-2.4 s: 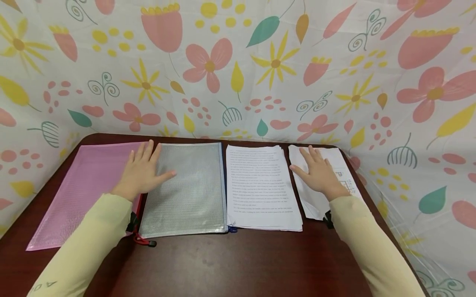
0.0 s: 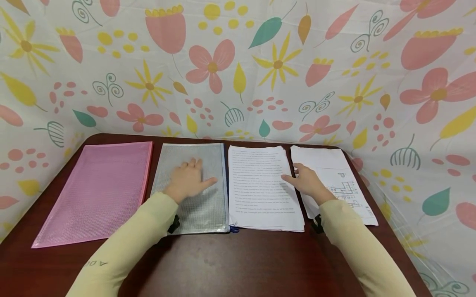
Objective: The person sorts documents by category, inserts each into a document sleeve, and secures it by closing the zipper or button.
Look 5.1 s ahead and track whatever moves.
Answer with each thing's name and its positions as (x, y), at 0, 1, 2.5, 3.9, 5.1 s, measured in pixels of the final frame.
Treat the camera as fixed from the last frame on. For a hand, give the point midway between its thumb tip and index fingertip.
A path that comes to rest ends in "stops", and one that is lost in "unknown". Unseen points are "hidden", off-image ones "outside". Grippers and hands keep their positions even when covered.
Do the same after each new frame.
stack of printed text pages: (263, 186) (262, 187) (268, 180) (260, 178) (255, 174)
left hand: (216, 169) (229, 183) (226, 185) (223, 180) (227, 180)
right hand: (296, 170) (292, 185) (304, 175) (294, 174) (290, 169)

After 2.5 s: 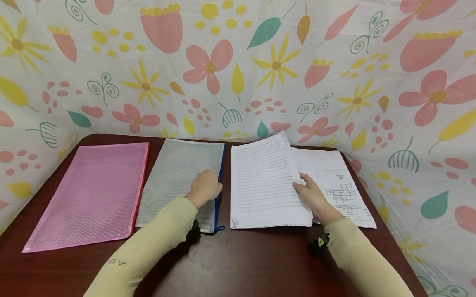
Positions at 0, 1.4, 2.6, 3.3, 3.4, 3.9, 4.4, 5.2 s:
stack of printed text pages: (266, 182) (257, 179) (253, 176) (251, 174) (250, 174) (249, 177) (248, 178) (246, 171)
right hand: (303, 177) (292, 176) (289, 171) (288, 172) (287, 173) (283, 176) (278, 186) (277, 181)

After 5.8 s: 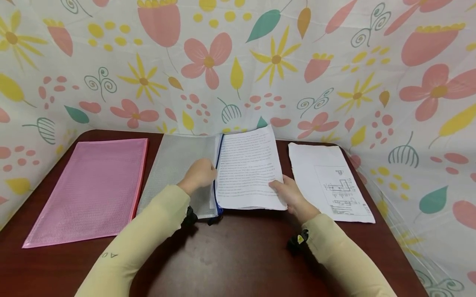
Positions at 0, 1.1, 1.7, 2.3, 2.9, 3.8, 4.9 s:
stack of printed text pages: (245, 171) (244, 166) (243, 167) (242, 166) (241, 167) (239, 169) (236, 169)
left hand: (219, 172) (223, 175) (225, 174) (224, 190) (225, 181) (219, 178) (223, 177)

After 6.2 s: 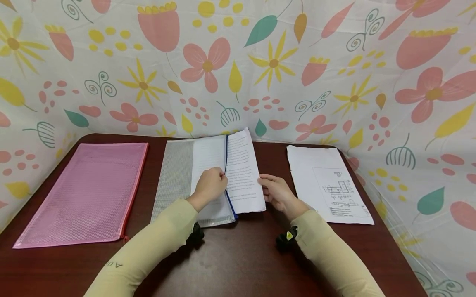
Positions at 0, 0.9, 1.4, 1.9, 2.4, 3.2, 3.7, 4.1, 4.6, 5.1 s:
clear mesh document sleeve with blue zipper: (195, 180) (199, 179) (202, 178) (204, 177) stops
stack of printed text pages: (227, 173) (227, 174) (223, 175) (217, 175) (215, 176) (214, 177) (211, 177) stops
left hand: (231, 179) (235, 176) (237, 175) (238, 175) (238, 177) (238, 178) (240, 176) stops
right hand: (265, 177) (266, 176) (263, 176) (258, 177) (255, 173) (253, 175) (249, 175) (246, 175) (249, 180) (247, 221)

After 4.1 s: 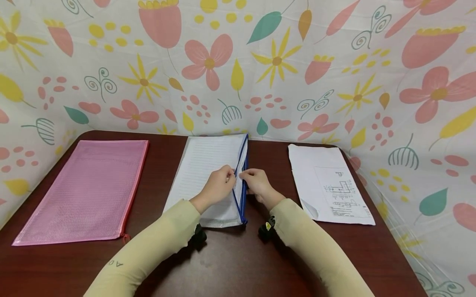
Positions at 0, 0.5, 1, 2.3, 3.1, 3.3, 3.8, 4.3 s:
left hand: (242, 177) (242, 175) (244, 176) (251, 203) stops
right hand: (247, 174) (250, 179) (248, 220) (258, 224) (257, 212) (256, 209) (256, 201) (255, 194)

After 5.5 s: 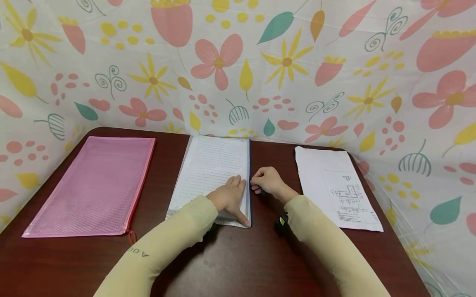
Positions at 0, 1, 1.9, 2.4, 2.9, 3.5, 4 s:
clear mesh document sleeve with blue zipper: (213, 179) (217, 180) (227, 188) stops
stack of printed text pages: (214, 177) (218, 178) (228, 186) stops
left hand: (255, 201) (259, 203) (269, 214) (264, 208) (262, 206) stops
right hand: (259, 182) (262, 172) (272, 171) (272, 167) (272, 163) (272, 157) (272, 152)

